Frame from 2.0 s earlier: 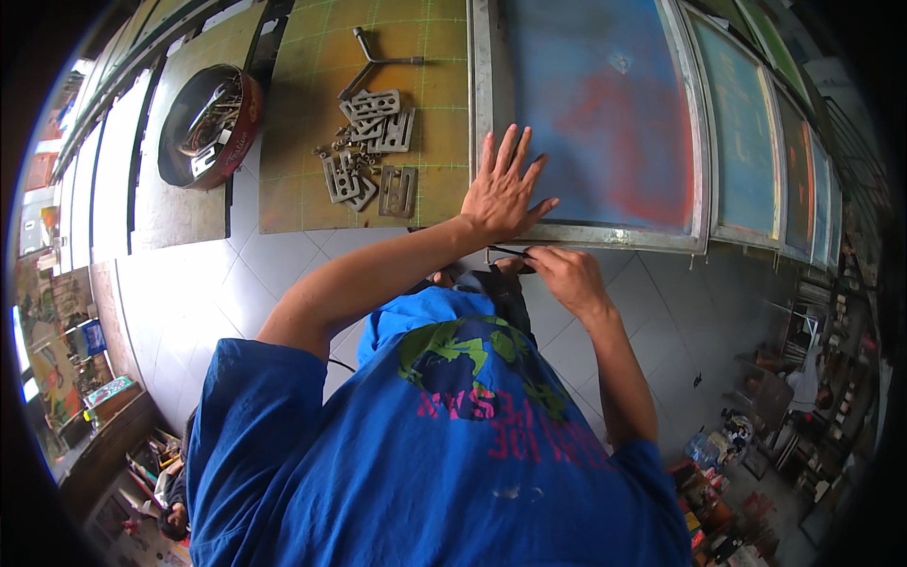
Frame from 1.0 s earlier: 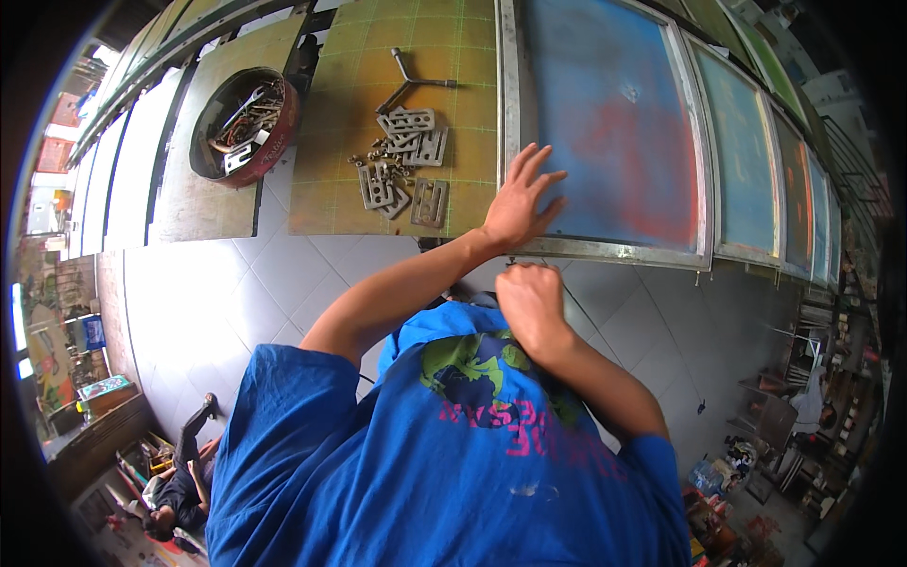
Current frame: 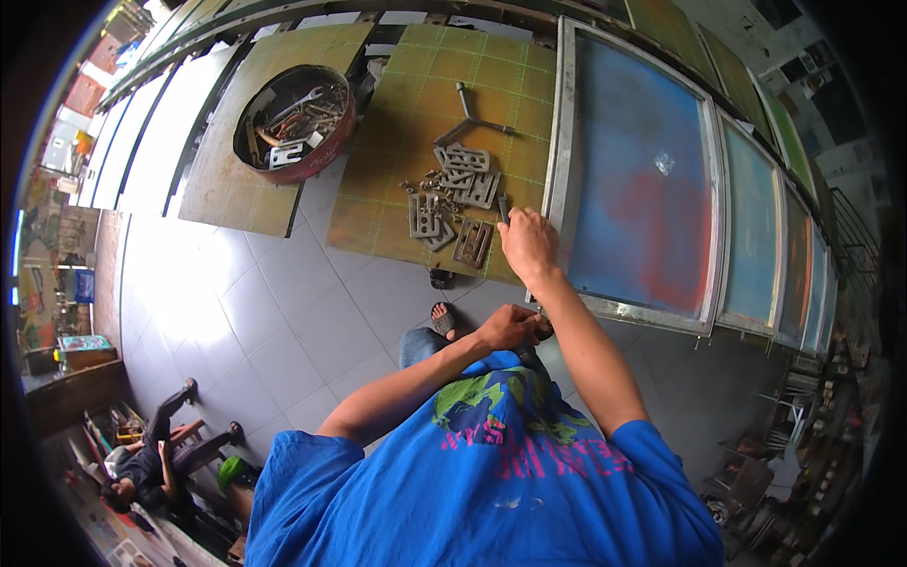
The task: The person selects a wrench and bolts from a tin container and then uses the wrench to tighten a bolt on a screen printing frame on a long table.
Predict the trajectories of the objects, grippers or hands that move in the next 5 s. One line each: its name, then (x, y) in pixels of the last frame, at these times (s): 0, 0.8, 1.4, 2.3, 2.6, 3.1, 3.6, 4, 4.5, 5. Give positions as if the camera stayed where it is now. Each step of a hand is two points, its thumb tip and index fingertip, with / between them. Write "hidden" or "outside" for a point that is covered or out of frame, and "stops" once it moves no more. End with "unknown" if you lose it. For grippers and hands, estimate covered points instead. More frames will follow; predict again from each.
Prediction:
left hand: (548, 318)/(543, 331) (551, 316)/(533, 325) (541, 307)/(536, 322) (532, 308)/(539, 316) (536, 309)/(537, 315) (530, 309)/(531, 315) (530, 312)/(529, 318) (536, 308)/(531, 320) (531, 308)/(533, 313) (530, 315)/(527, 325)
right hand: (502, 225)/(513, 218) (545, 333)/(547, 344) (533, 320)/(522, 321) (534, 321)/(520, 323) (526, 320)/(522, 317) (532, 320)/(519, 320) (530, 322)/(515, 327) (520, 320)/(520, 319) (530, 324)/(520, 324) (534, 324)/(519, 330)

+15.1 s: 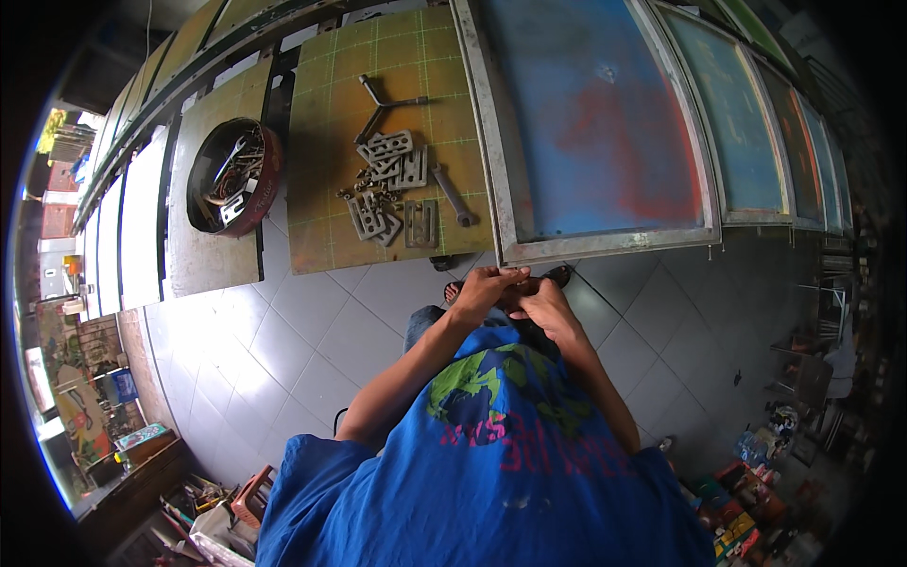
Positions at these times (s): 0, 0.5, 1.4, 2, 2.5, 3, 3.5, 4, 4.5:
open-end steel wrench: (452, 196) (452, 196) (452, 196) (460, 194) (647, 273) (705, 293) (718, 255) stops
left hand: (522, 265)/(526, 277) (524, 274)/(528, 284) (401, 197)/(383, 188) (455, 196)/(439, 192) (647, 269)/(629, 266) (698, 279)/(681, 281) (617, 244)/(609, 242) (677, 247)/(661, 248) (680, 212)/(669, 188)
right hand: (507, 287)/(503, 292) (514, 292)/(512, 295) (500, 302)/(510, 285) (554, 339)/(565, 322) (679, 335)/(666, 324) (705, 302)/(696, 301) (725, 261)/(723, 259) (720, 256)/(720, 253) (718, 258)/(720, 256)

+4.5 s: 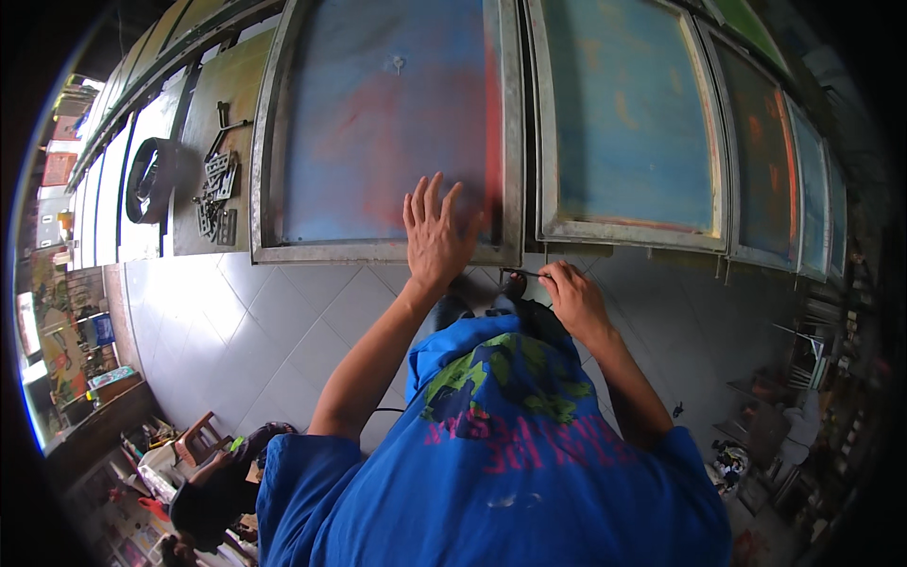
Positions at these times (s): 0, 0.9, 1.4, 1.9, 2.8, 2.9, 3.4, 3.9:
open-end steel wrench: (530, 272) (554, 302) (554, 325) (517, 288) (265, 207) (248, 202) stops
Y-shaped socket wrench: (224, 128) (224, 128) (224, 128) (224, 128) (224, 128) (224, 128) (240, 113) (347, 248)
left hand: (477, 215)/(457, 184) (491, 278)/(491, 268) (513, 275)/(507, 284) (513, 271)/(510, 275) (279, 296)/(288, 302) (265, 314)/(275, 322) (266, 299)/(277, 297) (339, 319)/(350, 304)
right hand: (542, 279)/(548, 276) (545, 317)/(544, 300) (552, 328)/(541, 334) (511, 297)/(512, 292) (252, 206)/(258, 206) (253, 194)/(258, 194) (246, 116)/(242, 110) (362, 247)/(373, 239)

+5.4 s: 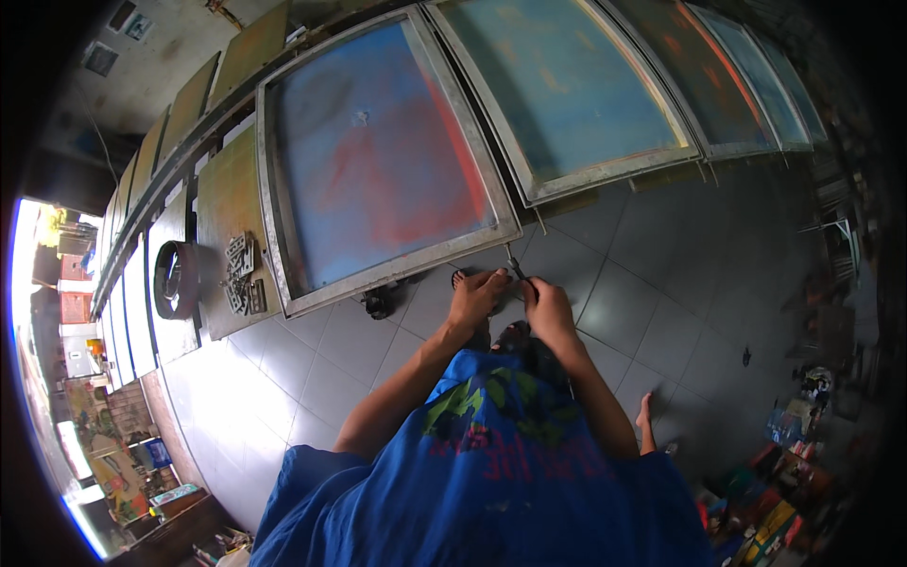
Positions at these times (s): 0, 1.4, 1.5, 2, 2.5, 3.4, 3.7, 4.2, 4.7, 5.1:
Y-shaped socket wrench: (522, 283) (525, 305) (526, 305) (523, 302) (528, 304) (528, 300) (524, 300) (528, 304) (528, 303) (536, 301)
left hand: (501, 269)/(507, 275) (525, 270)/(523, 281) (523, 267)/(530, 281) (527, 267)/(531, 279) (528, 268)/(523, 278) (527, 259)/(533, 276) (529, 266)/(523, 277) (520, 264)/(525, 274) (527, 269)/(522, 284) (529, 267)/(528, 282)

